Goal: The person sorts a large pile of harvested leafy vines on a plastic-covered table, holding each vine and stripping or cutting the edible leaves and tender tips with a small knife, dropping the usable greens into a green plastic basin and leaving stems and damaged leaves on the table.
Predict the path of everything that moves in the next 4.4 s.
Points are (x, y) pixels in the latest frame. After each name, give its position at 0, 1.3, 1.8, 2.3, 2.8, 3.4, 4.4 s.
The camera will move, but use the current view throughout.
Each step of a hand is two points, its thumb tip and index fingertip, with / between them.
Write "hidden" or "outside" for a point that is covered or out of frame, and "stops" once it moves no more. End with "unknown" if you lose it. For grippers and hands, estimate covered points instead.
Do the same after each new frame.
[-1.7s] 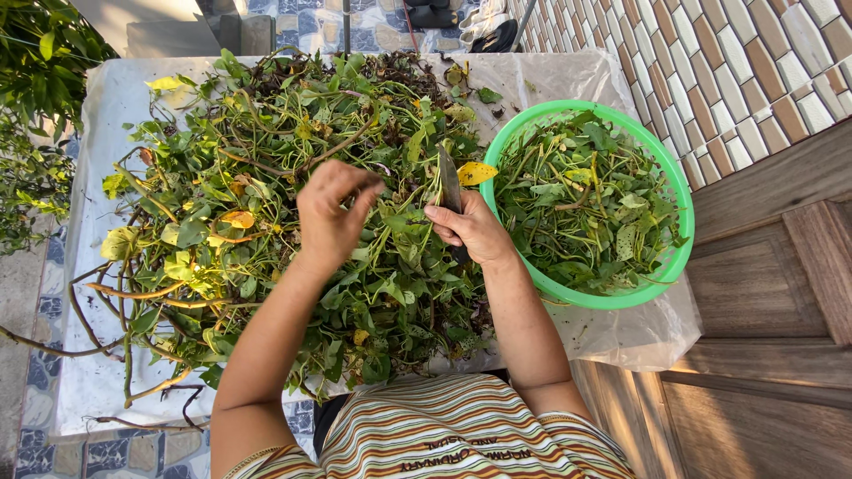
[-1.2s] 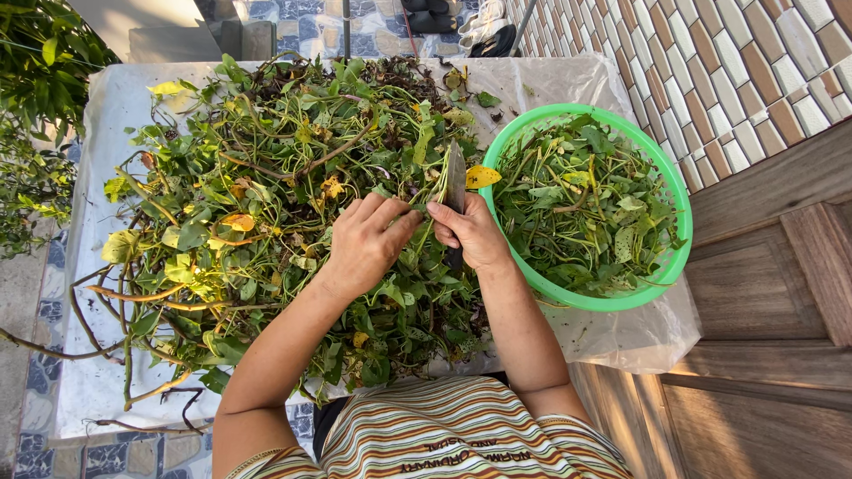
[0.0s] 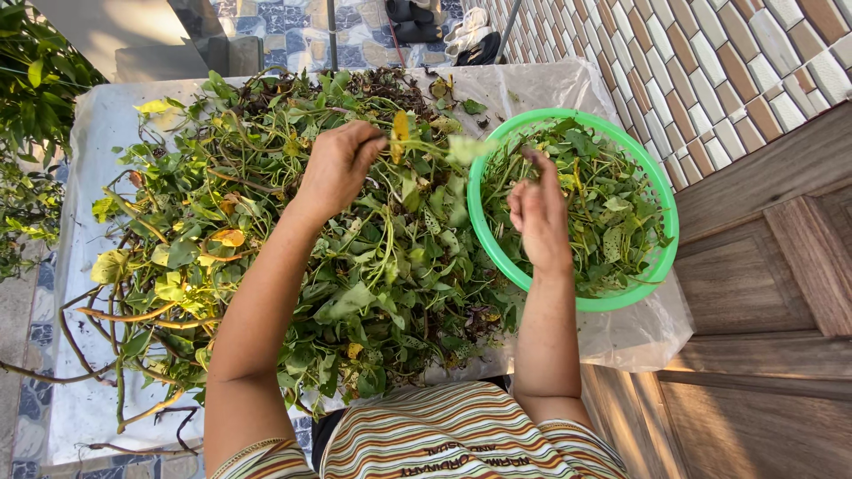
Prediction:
small knife with black handle: (527, 170) (432, 196) (525, 149) (436, 198) (511, 162) (543, 200) (558, 189)
leafy vine with a yellow leaf: (399, 149) (421, 192) (429, 208) (429, 207) (451, 224) (429, 196) (429, 216)
left hand: (385, 140)/(384, 137) (415, 191)/(420, 196) (408, 209)/(407, 203) (422, 195)/(422, 172) (437, 226)/(448, 223) (406, 203)/(407, 204) (404, 229)/(405, 224)
right hand: (524, 183)/(518, 151) (439, 199)/(427, 177) (518, 163)/(532, 150) (441, 209)/(445, 189) (511, 178)/(513, 166) (535, 202)/(549, 172) (549, 191)/(588, 172)

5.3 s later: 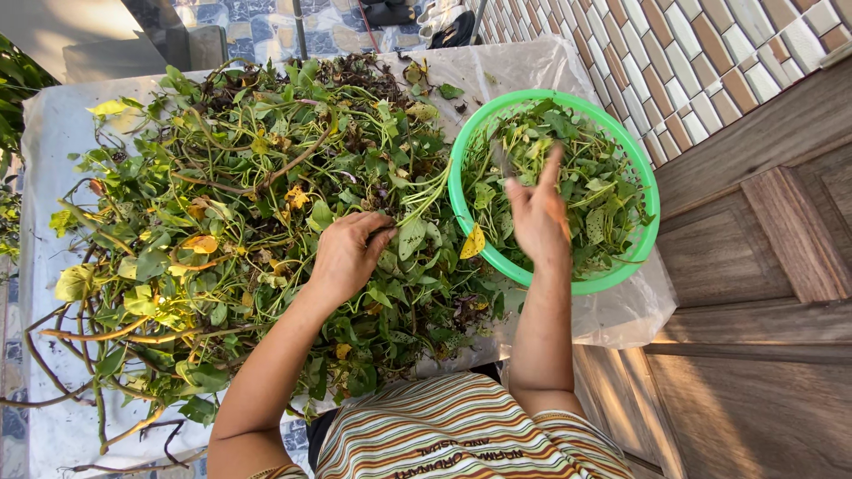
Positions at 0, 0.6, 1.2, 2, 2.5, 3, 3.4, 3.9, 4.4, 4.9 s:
small knife with black handle: (507, 168) (540, 190) (526, 179) (502, 182) (403, 207) (443, 169) (478, 152) (382, 244) (402, 212) (368, 248)
leafy vine with a yellow leaf: (419, 208) (486, 206) hidden hidden hidden hidden hidden hidden hidden hidden
long pale green stem: hidden hidden hidden hidden (407, 184) (398, 189) (426, 199) (327, 162) (336, 168) (333, 173)
left hand: (394, 232)/(392, 224) (469, 224)/(469, 214) (484, 221)/(478, 208) (368, 213)/(371, 190) (397, 193)/(391, 183) (377, 232)/(368, 215) (390, 227)/(387, 225) (304, 213)/(298, 209) (313, 212)/(306, 207) (311, 219)/(304, 215)
right hand: (512, 180)/(560, 148) (531, 194)/(533, 184) (528, 193)/(552, 169) (505, 198)/(514, 171) (413, 224)/(426, 173) (446, 183)/(456, 161) (478, 166)/(488, 155) (387, 247)/(385, 221) (405, 229)/(408, 209) (373, 249)/(371, 243)

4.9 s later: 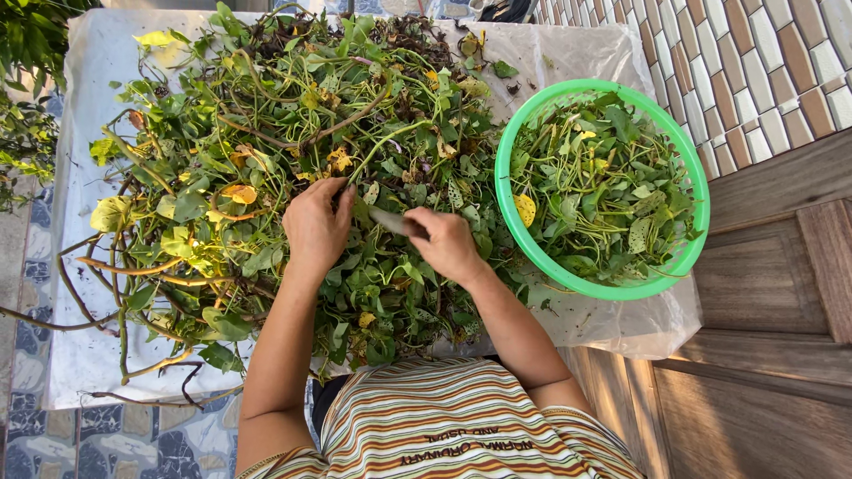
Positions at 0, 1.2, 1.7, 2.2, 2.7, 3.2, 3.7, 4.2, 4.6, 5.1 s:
small knife with black handle: (401, 225) (431, 211) (473, 192) (548, 174) (452, 183) (483, 199) (543, 179) (580, 170) (498, 205) (502, 211)
long pale green stem: (379, 144) (414, 212) (481, 186) hidden hidden hidden hidden hidden hidden hidden
small leafy sprig: hidden hidden hidden (428, 187) (442, 193) (457, 186) (495, 169) hidden hidden hidden
left hand: (351, 188)/(344, 182) (405, 221)/(402, 206) (379, 195)/(369, 163) (407, 203)/(403, 197) (426, 206)/(418, 199) (430, 203)/(427, 198) (392, 214)/(375, 179) (395, 193)/(405, 184) (425, 192)/(432, 178) (418, 126)/(411, 123)
right hand: (405, 227)/(404, 220) (438, 229)/(443, 191) (475, 205)/(480, 185) (531, 179)/(571, 144) (454, 196)/(465, 183) (480, 208)/(492, 159) (541, 186)/(534, 176) (579, 178)/(649, 155) (490, 205)/(507, 168) (509, 204)/(502, 179)

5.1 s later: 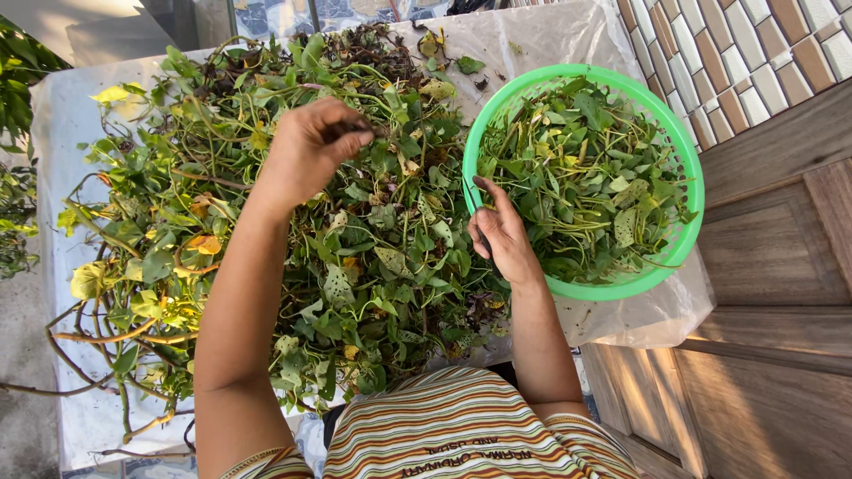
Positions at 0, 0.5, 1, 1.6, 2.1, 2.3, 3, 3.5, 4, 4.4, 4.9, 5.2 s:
small knife with black handle: (478, 217) (471, 203) (466, 203) (468, 207) (467, 199) (466, 199) (474, 217) (477, 196) (563, 198) (440, 224) (566, 172) (573, 216)
thick brownish vine stem: (304, 145) (304, 145) (304, 145) (304, 145) (304, 145) (298, 128) (440, 180) (434, 197) (444, 237) (426, 228) (486, 240) hidden
right hand: (482, 210)/(475, 182) (473, 212)/(463, 192) (470, 208)/(459, 193) (473, 207)/(460, 194) (473, 209)/(460, 195) (472, 207)/(460, 194) (475, 239)/(491, 170) (479, 206)/(484, 183) (570, 147)/(593, 129) (445, 238)/(447, 203) (558, 175)/(555, 167) (594, 203)/(582, 180)

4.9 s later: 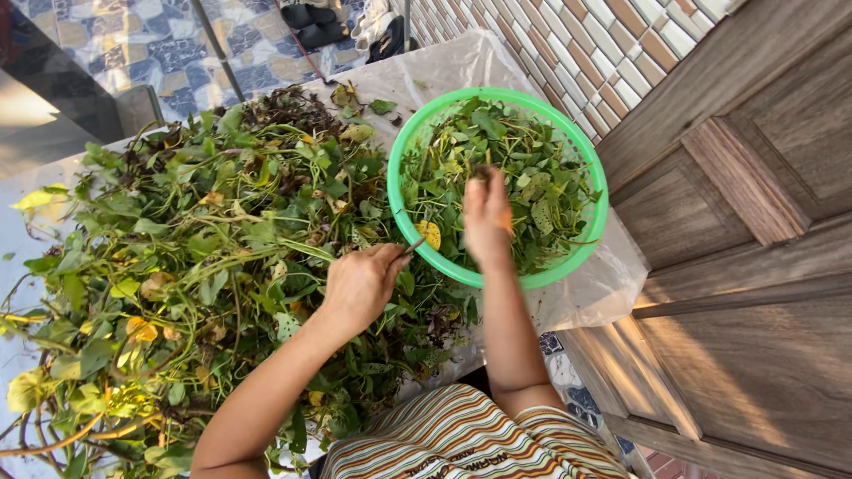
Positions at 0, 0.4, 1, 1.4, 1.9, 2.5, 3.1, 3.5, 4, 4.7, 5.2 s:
small knife with black handle: (481, 177) (499, 214) (499, 217) (498, 204) (407, 249) (404, 260) (450, 217) (485, 196) (445, 212) (467, 183) (395, 212)
branching green vine: hidden hidden hidden hidden (228, 162) (327, 190) (329, 214) (434, 123) hidden hidden hidden
thin sprig with broad leaves: hidden hidden hidden hidden hidden hidden hidden hidden (390, 230) (372, 241) (387, 255)
left hand: (402, 256)/(395, 255) (445, 167)/(443, 152) (483, 140)/(485, 132) (276, 43)/outside (210, 174)/(224, 168) (316, 201)/(303, 201) (278, 228)/(260, 205) (319, 252)/(285, 196) (381, 243)/(382, 242) (359, 258)/(360, 264) (377, 262)/(377, 266)
right hand: (473, 180)/(471, 174) (511, 198)/(500, 181) (515, 204)/(505, 185) (507, 200)/(504, 175) (402, 231)/(390, 206) (406, 250)/(384, 204) (450, 225)/(443, 207) (501, 194)/(480, 175) (460, 205)/(437, 191) (462, 184)/(494, 151) (403, 219)/(401, 207)

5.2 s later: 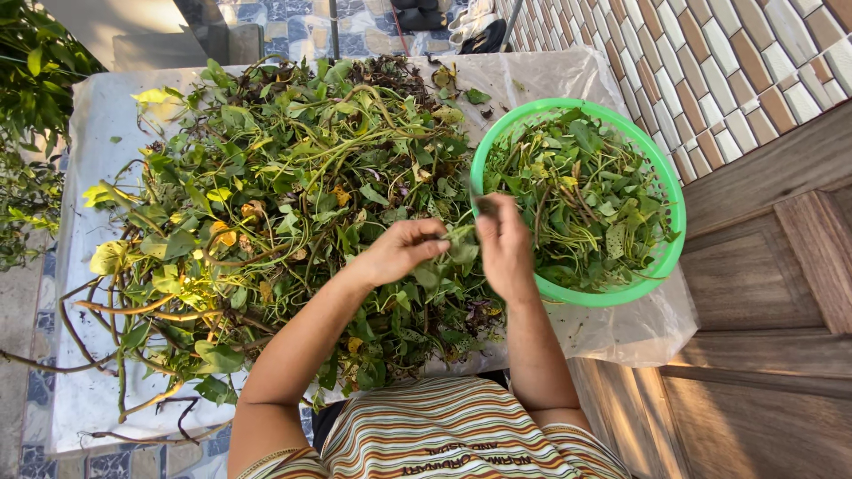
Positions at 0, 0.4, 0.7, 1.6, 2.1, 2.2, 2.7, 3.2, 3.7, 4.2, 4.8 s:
small knife with black handle: (477, 204) (479, 225) (545, 186) (408, 191) (475, 214) (457, 211) (467, 233) (470, 224) (496, 162) (480, 193) (577, 153)
thin sprig with broad leaves: (457, 242) (457, 218) (511, 178) hidden hidden hidden hidden hidden hidden hidden hidden
curved green vine with leaves: hidden hidden hidden (298, 119) (428, 125) (437, 143) (401, 133) (444, 151) (444, 193) (452, 197) (452, 227)
left hand: (445, 246)/(443, 250) (444, 228)/(443, 219) (405, 161)/(396, 142) (272, 141)/(278, 145) (420, 137)/(425, 146) (434, 149)/(440, 157) (389, 112)/(394, 113) (431, 148)/(435, 149) (420, 209)/(417, 203) (441, 200)/(441, 209) (423, 234)/(422, 229)
right hand: (483, 212)/(482, 201) (482, 235)/(487, 188) (541, 195)/(559, 173) (418, 196)/(435, 168) (489, 216)/(467, 171) (482, 205)/(441, 197) (472, 228)/(455, 217) (476, 207)/(478, 163) (499, 176)/(506, 170) (487, 204)/(493, 179) (571, 162)/(577, 163)

